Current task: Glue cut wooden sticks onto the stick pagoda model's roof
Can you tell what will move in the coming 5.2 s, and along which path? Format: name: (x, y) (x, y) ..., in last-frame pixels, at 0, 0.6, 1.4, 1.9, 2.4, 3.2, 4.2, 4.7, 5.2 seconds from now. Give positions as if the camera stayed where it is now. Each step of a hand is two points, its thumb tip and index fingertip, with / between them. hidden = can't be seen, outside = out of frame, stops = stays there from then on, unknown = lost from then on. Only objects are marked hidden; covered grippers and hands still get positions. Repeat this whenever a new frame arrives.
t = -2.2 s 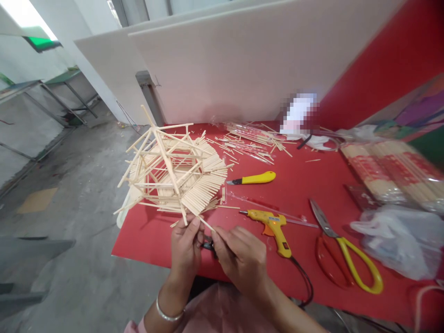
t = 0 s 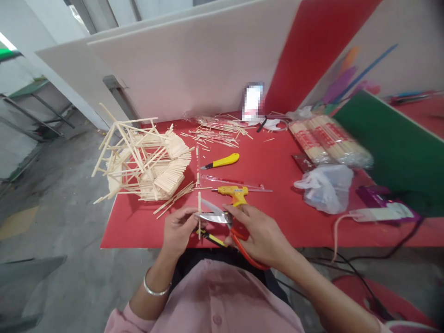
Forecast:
wooden stick: (200, 215) (201, 216) (183, 226) (170, 225) (186, 219) (197, 216) (198, 215) (198, 218) (194, 218)
scissors with red and yellow handles: (232, 228) (224, 230) (295, 192) stops
black and yellow cutting pliers: (210, 235) (210, 235) (210, 235) (203, 227) (223, 225) (215, 231) (214, 236) stops
left hand: (200, 212)/(200, 213) (201, 220)/(202, 218) (183, 222)/(183, 222) (170, 223)/(170, 221) (187, 216)/(186, 216) (190, 223)/(197, 223) (194, 222)/(199, 227) (193, 222)/(193, 234) (191, 221)/(191, 233)
right hand: (226, 234)/(226, 207) (216, 238)/(213, 212) (235, 223)/(240, 198) (221, 248)/(215, 215) (239, 265)/(218, 224) (238, 254)/(219, 216) (230, 261)/(215, 226) (231, 264)/(214, 230) (230, 264)/(212, 230)

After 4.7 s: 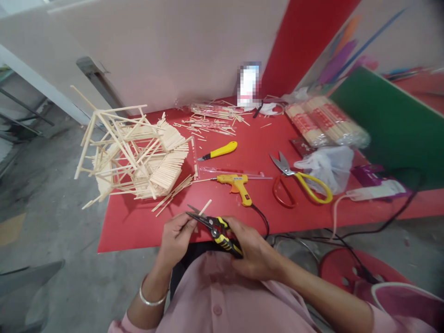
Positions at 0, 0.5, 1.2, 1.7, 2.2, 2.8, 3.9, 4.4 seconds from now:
wooden stick: (200, 214) (196, 213) (190, 211) (189, 208) (189, 211) (192, 208) (178, 203) (163, 203)
black and yellow cutting pliers: (217, 230) (216, 229) (220, 232) (223, 229) (221, 211) (195, 197) stops
left hand: (195, 218)/(197, 231) (192, 217)/(194, 229) (188, 213)/(192, 213) (195, 205)/(184, 184) (192, 210)/(192, 211) (195, 211)/(195, 207) (179, 206)/(182, 206) (165, 208)/(172, 205)
right hand: (236, 256)/(217, 224) (235, 256)/(215, 223) (242, 264)/(220, 243) (253, 261)/(223, 250) (233, 229)/(233, 206) (201, 216)/(195, 203) (190, 208)/(181, 207) (179, 214)/(173, 212)

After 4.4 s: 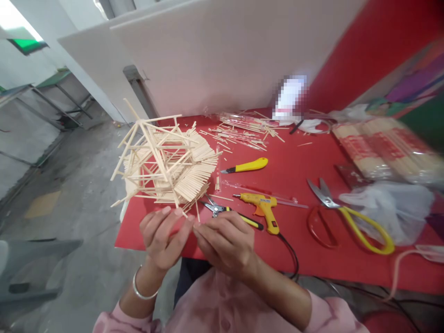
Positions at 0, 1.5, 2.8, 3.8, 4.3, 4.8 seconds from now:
wooden stick: (185, 216) (170, 219) (209, 240) (191, 229) (184, 204) (182, 201)
yellow hot glue gun: (262, 204) (247, 193) (249, 180) (229, 180) (203, 180) (201, 181)
left hand: (185, 220)/(194, 220) (169, 230)/(172, 228) (202, 246)/(206, 246) (193, 244)/(199, 243) (189, 218)/(193, 217) (188, 215)/(193, 212)
right hand: (200, 231)/(195, 229) (242, 213)/(247, 205) (234, 197)/(251, 197) (223, 192)/(234, 183) (208, 188)/(217, 176) (208, 188)/(214, 172)

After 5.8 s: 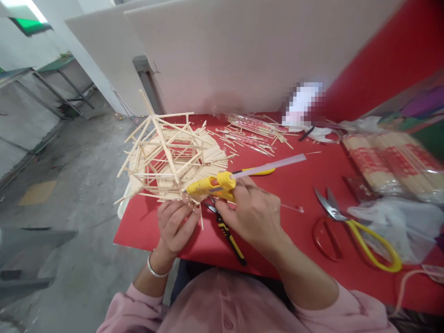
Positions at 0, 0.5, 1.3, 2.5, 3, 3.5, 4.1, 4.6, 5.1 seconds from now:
wooden stick: (189, 203) (190, 203) (190, 208) (188, 205) (188, 206) (189, 210) (199, 229) (209, 225) (197, 223)
yellow hot glue gun: (215, 185) (220, 189) (230, 198) (219, 188) (215, 187) (227, 195) (310, 202) (287, 202) (287, 202)
left hand: (193, 213)/(198, 213) (189, 208)/(196, 210) (185, 209)/(190, 212) (187, 207)/(190, 212) (184, 204)/(190, 209) (184, 208)/(191, 213) (192, 226)/(203, 229) (195, 230)/(205, 230) (186, 228)/(195, 231)
right hand: (222, 193)/(229, 179) (226, 195)/(234, 182) (239, 205)/(245, 197) (227, 195)/(233, 181) (224, 194)/(229, 181) (238, 202)/(243, 192) (284, 214)/(308, 219) (259, 234)/(260, 224) (213, 229)/(207, 231)

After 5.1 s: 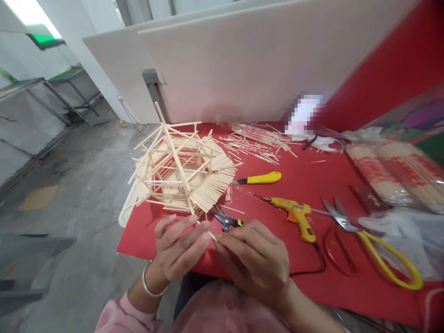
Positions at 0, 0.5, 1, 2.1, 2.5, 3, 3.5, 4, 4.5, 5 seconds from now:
wooden stick: (207, 232) (196, 207) (199, 208) (201, 207) (201, 206) (201, 207) (200, 206) stops
left hand: (196, 238)/(205, 241) (187, 222)/(178, 203) (193, 230)/(185, 204) (198, 229)/(193, 204) (198, 228)/(194, 203) (199, 230)/(194, 204) (195, 230)/(189, 205) (194, 229)/(190, 202) (195, 228)/(191, 203) (189, 229)/(184, 203)
right hand: (225, 240)/(219, 241) (208, 216)/(204, 214) (208, 213)/(207, 213) (209, 213)/(208, 208) (208, 215)/(207, 210) stops

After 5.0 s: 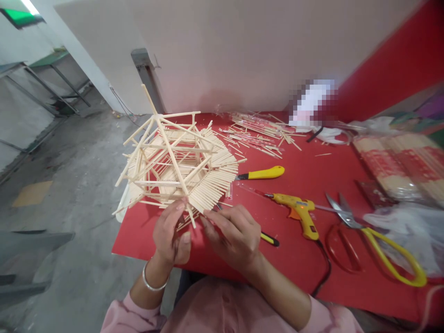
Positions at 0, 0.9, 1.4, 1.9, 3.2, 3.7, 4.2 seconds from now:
left hand: (187, 234)/(181, 206) (187, 231)/(181, 206) (188, 232)/(183, 207) (188, 232)/(183, 207) (188, 232)/(184, 206) (189, 232)/(184, 207) (180, 235)/(175, 222)
right hand: (207, 218)/(205, 214) (207, 218)/(204, 214) (207, 218)/(203, 214) (206, 217)/(203, 213) (209, 217)/(207, 214) (209, 216)/(207, 213) (215, 228)/(214, 231)

